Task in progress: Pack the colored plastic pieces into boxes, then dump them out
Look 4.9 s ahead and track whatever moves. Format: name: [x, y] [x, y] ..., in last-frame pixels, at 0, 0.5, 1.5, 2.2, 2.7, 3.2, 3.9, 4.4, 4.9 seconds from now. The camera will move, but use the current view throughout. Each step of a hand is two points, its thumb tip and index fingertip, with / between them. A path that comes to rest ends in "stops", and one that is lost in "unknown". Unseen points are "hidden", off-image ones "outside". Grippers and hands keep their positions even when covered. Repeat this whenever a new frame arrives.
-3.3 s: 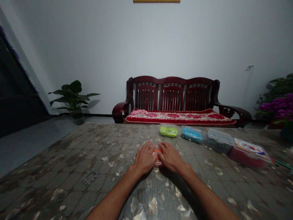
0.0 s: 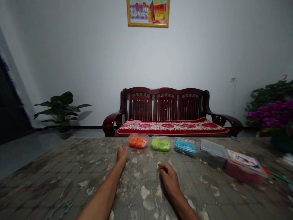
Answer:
clear box with picture label: [244, 167] [244, 167] [240, 166] [221, 191] [157, 174] [158, 174] [157, 173] [158, 172] [157, 168]
bunch of red plastic pieces: [242, 173] [242, 173] [238, 171] [220, 199] [159, 183] [160, 183] [160, 184] [161, 182] hidden
left hand: [128, 146]/[126, 143] [147, 174]/[144, 164] [148, 175]/[146, 165] [149, 175]/[148, 165] [153, 186]/[159, 171] [153, 182]/[159, 174] [153, 182]/[159, 174] [154, 179]/[160, 172] [154, 175]/[159, 168]
right hand: [162, 169]/[157, 166] [162, 169]/[157, 165] [234, 151]/[231, 151] [220, 179]/[218, 181] [159, 156]/[156, 153] [164, 157]/[160, 153] [164, 157]/[160, 153] [173, 162]/[172, 160] [162, 174]/[162, 172]

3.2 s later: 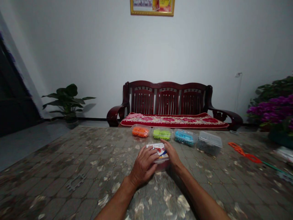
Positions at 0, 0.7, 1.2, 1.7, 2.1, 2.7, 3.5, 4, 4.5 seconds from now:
clear box with picture label: [158, 157] [158, 157] [159, 156] [157, 153] [157, 153] [157, 153] [157, 154] [156, 154] [154, 146]
bunch of red plastic pieces: [160, 165] [160, 165] [161, 164] hidden hidden hidden [157, 152] [156, 153] [154, 148]
left hand: [154, 164]/[160, 157] [153, 163]/[159, 157] [155, 161]/[160, 155] [155, 158]/[160, 153] [155, 158]/[160, 153] [156, 158]/[160, 153] [153, 134]/[153, 134] [149, 134]/[151, 137] [147, 133]/[151, 136]
right hand: [164, 143]/[161, 141] [164, 144]/[161, 141] [172, 148]/[172, 147] [162, 156]/[162, 157] [162, 156]/[163, 158] [166, 155]/[166, 158] [165, 156]/[167, 148] unknown

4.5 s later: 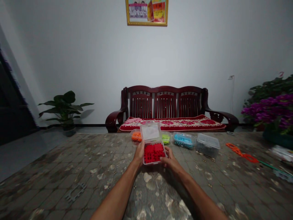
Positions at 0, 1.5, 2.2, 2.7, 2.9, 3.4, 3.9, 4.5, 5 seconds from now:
clear box with picture label: [154, 151] [116, 151] [146, 144] [171, 156] [173, 155] [176, 156] [174, 161] [177, 164] [206, 172]
bunch of red plastic pieces: [154, 153] [122, 158] [124, 160] [128, 155] [124, 156] [116, 163] [112, 164] stops
left hand: [146, 138]/[150, 141] [114, 155]/[117, 151] [137, 165]/[132, 155] [119, 167]/[122, 158] [108, 167]/[115, 160] [123, 159]/[129, 153] [140, 158]/[141, 152] [165, 168]/[166, 157] [161, 169]/[162, 163]
right hand: [160, 157]/[162, 147] [121, 158]/[125, 141] [148, 148]/[162, 136] [177, 152]/[177, 149] [179, 152]/[177, 150] [181, 151]/[178, 151] [181, 154]/[183, 145] [182, 144]/[181, 148] [212, 151]/[213, 161]

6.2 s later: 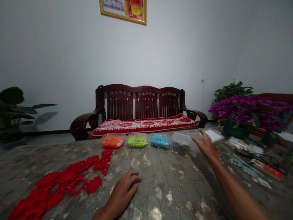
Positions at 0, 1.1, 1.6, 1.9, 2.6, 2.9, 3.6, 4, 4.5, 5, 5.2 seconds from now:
clear box of gray pieces: [181, 143] [180, 144] [152, 166] [119, 175] [121, 170] [122, 170] [119, 169] stops
left hand: [135, 185]/[141, 182] [135, 187]/[142, 182] [144, 196]/[142, 167] [124, 187]/[127, 165] [124, 179]/[127, 167] [124, 178]/[126, 168] [125, 176]/[125, 167] [125, 177]/[126, 167] [127, 177]/[126, 167] [125, 176]/[126, 167] [124, 176]/[126, 167]
right hand: [194, 138]/[200, 130] [183, 148]/[180, 139] [157, 174]/[154, 158] [128, 182]/[125, 165] [133, 179]/[126, 167] [133, 178]/[127, 168] [129, 177]/[125, 168] [129, 173]/[125, 166] stops

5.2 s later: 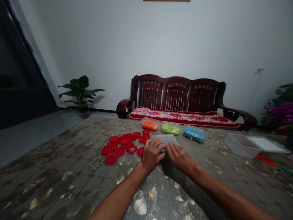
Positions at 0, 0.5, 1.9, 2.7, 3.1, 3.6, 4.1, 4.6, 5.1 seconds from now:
left hand: [164, 153]/[166, 146] [165, 153]/[166, 146] [162, 153]/[166, 143] [163, 153]/[167, 144] [161, 153]/[167, 143] [162, 153]/[167, 143] [162, 154]/[168, 143] [164, 150]/[167, 142] [161, 138]/[164, 136]
right hand: [170, 150]/[166, 147] [169, 150]/[167, 149] [168, 150]/[168, 155] [171, 147]/[173, 154] [168, 147]/[169, 152] [167, 145]/[169, 150] [170, 144]/[172, 152] [177, 145]/[176, 150] [175, 145]/[175, 136]

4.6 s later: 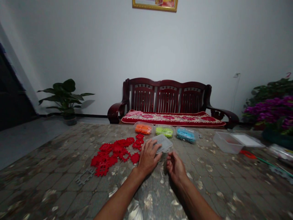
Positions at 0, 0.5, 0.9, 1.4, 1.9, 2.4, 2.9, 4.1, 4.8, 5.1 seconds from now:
left hand: [159, 154]/[161, 146] [155, 143]/[157, 140] [154, 144]/[156, 142] [155, 151]/[149, 137] [158, 155]/[150, 134] [158, 158]/[150, 134] [156, 161]/[149, 136] [158, 159]/[149, 136] [159, 158]/[160, 154] [160, 157]/[160, 156]
right hand: [171, 148]/[170, 153] [169, 148]/[168, 139] [163, 144]/[161, 140] [162, 143]/[160, 143] [158, 152]/[159, 144] [163, 141]/[160, 134] [167, 127]/[166, 121] [162, 124]/[163, 128] stops

